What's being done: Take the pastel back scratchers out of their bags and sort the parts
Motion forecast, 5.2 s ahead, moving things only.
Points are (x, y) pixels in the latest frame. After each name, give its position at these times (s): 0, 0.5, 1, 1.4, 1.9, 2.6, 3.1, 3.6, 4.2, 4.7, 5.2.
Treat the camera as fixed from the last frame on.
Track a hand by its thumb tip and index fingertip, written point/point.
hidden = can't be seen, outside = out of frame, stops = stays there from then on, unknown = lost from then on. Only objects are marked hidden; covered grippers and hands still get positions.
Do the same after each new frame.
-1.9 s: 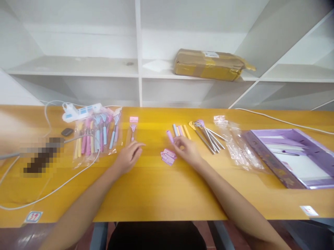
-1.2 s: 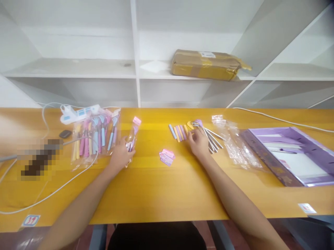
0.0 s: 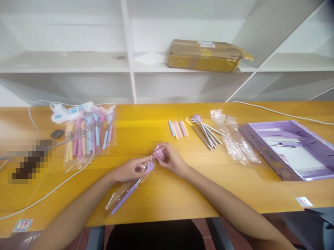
purple back scratcher with metal shaft: (140, 178) (140, 179) (140, 177) (139, 172) (159, 165) (157, 159) (156, 159) (159, 159) (169, 168) (172, 169) (169, 171)
purple handle grip: (123, 201) (121, 199) (121, 197) (118, 190) (142, 176) (142, 168) (143, 168) (143, 168) (149, 168) (151, 168) (149, 166)
clear plastic sleeve: (133, 183) (131, 185) (129, 185) (132, 176) (160, 160) (199, 131) (238, 117) (236, 137) stops
left hand: (150, 174)/(154, 157) (148, 177)/(154, 159) (148, 176)/(154, 159) (144, 168)/(149, 162) (149, 176)/(150, 179) (149, 171)/(150, 175) (148, 167)/(150, 175) (150, 166)/(150, 173) (150, 170)/(145, 172) (151, 170)/(147, 172) (149, 168)/(148, 171)
right hand: (157, 158)/(157, 146) (162, 155)/(158, 152) (165, 149)/(165, 151) (171, 143)/(169, 146) (182, 143)/(177, 154) (222, 117)/(216, 123) (253, 102)/(252, 95) (155, 165)/(157, 164) (154, 164)/(158, 175) (158, 165)/(170, 172) (154, 165)/(164, 173)

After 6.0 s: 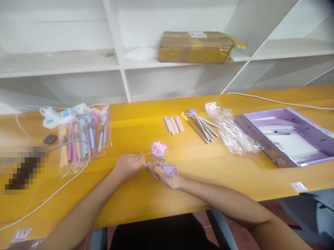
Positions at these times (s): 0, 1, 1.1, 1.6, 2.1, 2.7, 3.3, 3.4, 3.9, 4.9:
purple back scratcher with metal shaft: (161, 167) (160, 174) (160, 174) (162, 177) (163, 173) (169, 167) (201, 117) (197, 123) (195, 123) (194, 125)
purple handle grip: (142, 164) (140, 167) (139, 167) (137, 168) (138, 165) (128, 155) (123, 148) (123, 147) (123, 147) (150, 158)
left hand: (141, 157)/(137, 165) (135, 160)/(134, 167) (135, 160)/(134, 167) (134, 161)/(133, 167) (136, 161)/(135, 167) (127, 150)/(125, 156) (125, 148)/(118, 151) (126, 148)/(118, 150) (127, 148)/(118, 151) (149, 161)/(151, 162)
right hand: (148, 163)/(157, 175) (149, 170)/(160, 178) (149, 171)/(160, 178) (150, 174)/(161, 181) (149, 171)/(160, 177) (160, 163)/(172, 170) (198, 116)/(202, 123) (194, 120)/(197, 123) (193, 121)/(196, 119) (148, 165)/(148, 161)

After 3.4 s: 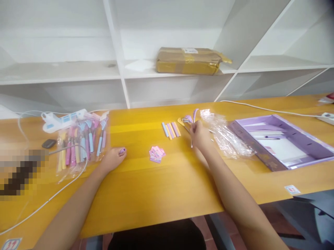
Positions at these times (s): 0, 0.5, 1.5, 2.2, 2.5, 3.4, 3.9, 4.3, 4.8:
purple handle grip: (122, 151) (121, 151) (148, 162) (174, 129) (173, 127) (175, 129) stops
blue back scratcher with metal shaft: (102, 131) (102, 131) (102, 131) (102, 131) (101, 131) (139, 152) (138, 164) stops
blue handle grip: (99, 147) (99, 147) (99, 147) (99, 147) (98, 145) (122, 161) (118, 183) (117, 187) (117, 188)
clear plastic sleeve: (101, 135) (101, 135) (101, 135) (101, 135) (100, 135) (135, 154) (130, 171) (130, 173) (127, 176)
pale pink label card: hidden hidden (101, 116) (101, 116) (100, 118) (155, 146) (151, 147) (148, 141) (149, 145)
left hand: (124, 152)/(117, 154) (125, 152)/(117, 155) (147, 164)/(149, 166) (136, 155)/(137, 155) (119, 138)/(121, 137) (140, 146)/(143, 144) (151, 155)/(149, 153) (148, 154)/(149, 153) (149, 154)/(150, 150)
right hand: (190, 125)/(194, 128) (189, 127)/(192, 125) (147, 169)/(147, 165) (175, 127)/(175, 127) (174, 129)/(171, 129) (159, 139)/(159, 131) (151, 149)/(150, 139) (157, 145)/(153, 144) (155, 148)/(154, 146)

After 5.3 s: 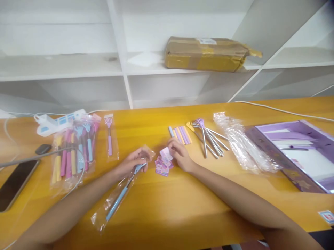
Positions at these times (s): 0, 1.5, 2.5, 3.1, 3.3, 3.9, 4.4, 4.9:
blue back scratcher with metal shaft: (133, 177) (155, 157) (154, 150) (170, 181) (170, 180) (265, 112) (218, 128) (218, 143)
blue handle grip: (117, 203) (136, 176) (139, 173) (150, 177) (149, 175) (139, 161) (136, 158) (137, 154)
clear plastic sleeve: (123, 190) (308, 61) (251, 142) stops
left hand: (148, 161)/(149, 157) (149, 172)/(151, 176) (148, 164)/(152, 168) (151, 177)/(147, 181) (151, 172)/(146, 177) (137, 158)/(134, 164) (135, 156)/(132, 161) (137, 155)/(134, 159)
right hand: (168, 148)/(170, 153) (279, 87)/(275, 85) (231, 108)/(232, 112) (155, 177)/(162, 182) (154, 175)/(163, 180) (226, 118)/(231, 132) (214, 132)/(216, 130) (214, 127)/(220, 129)

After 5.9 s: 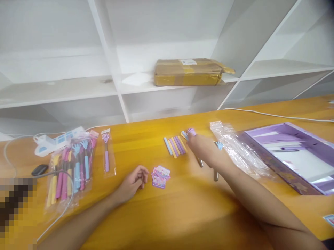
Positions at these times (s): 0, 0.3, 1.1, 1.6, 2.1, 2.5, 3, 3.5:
blue handle grip: (185, 136) (183, 141) (185, 144) (189, 145) stops
purple back scratcher with grip: (106, 152) (106, 152) (106, 145) (128, 168) (133, 207) (129, 212) (127, 211) (126, 205)
clear plastic sleeve: (108, 153) (108, 153) (108, 149) (128, 169) (131, 209) (125, 213) (123, 212) (128, 200)
pink and purple label card: (106, 131) (106, 131) (105, 132) (141, 150) (157, 168) (154, 170) (157, 171) (160, 174)
left hand: (144, 179)/(147, 175) (139, 185)/(147, 180) (115, 154)/(109, 143) (125, 172)/(132, 162) (148, 182)/(153, 177) (153, 185)/(155, 173) (152, 184)/(155, 173) (147, 179)/(148, 172)
right hand: (194, 141)/(192, 139) (187, 143)/(190, 143) (183, 146)/(188, 144) (169, 155)/(171, 153) (153, 173)/(156, 173) (158, 167)/(153, 163) (159, 165)/(160, 168) (158, 175)/(160, 169)

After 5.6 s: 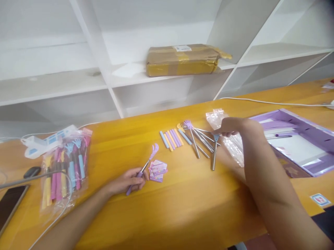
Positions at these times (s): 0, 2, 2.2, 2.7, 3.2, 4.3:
blue back scratcher with metal shaft: (214, 150) (195, 138) stops
purple back scratcher with grip: (142, 170) (157, 186) (159, 187) (157, 194) (157, 196) (153, 200)
left hand: (143, 180)/(147, 180) (150, 196)/(147, 196) (148, 191)/(150, 192) (148, 183)/(148, 187) (148, 181)/(145, 189) (142, 179)/(137, 186)
right hand: (215, 121)/(222, 128) (147, 192)/(158, 195) (149, 188)/(160, 193) (146, 195)/(156, 199) (147, 196)/(156, 200) (149, 201)/(160, 200)

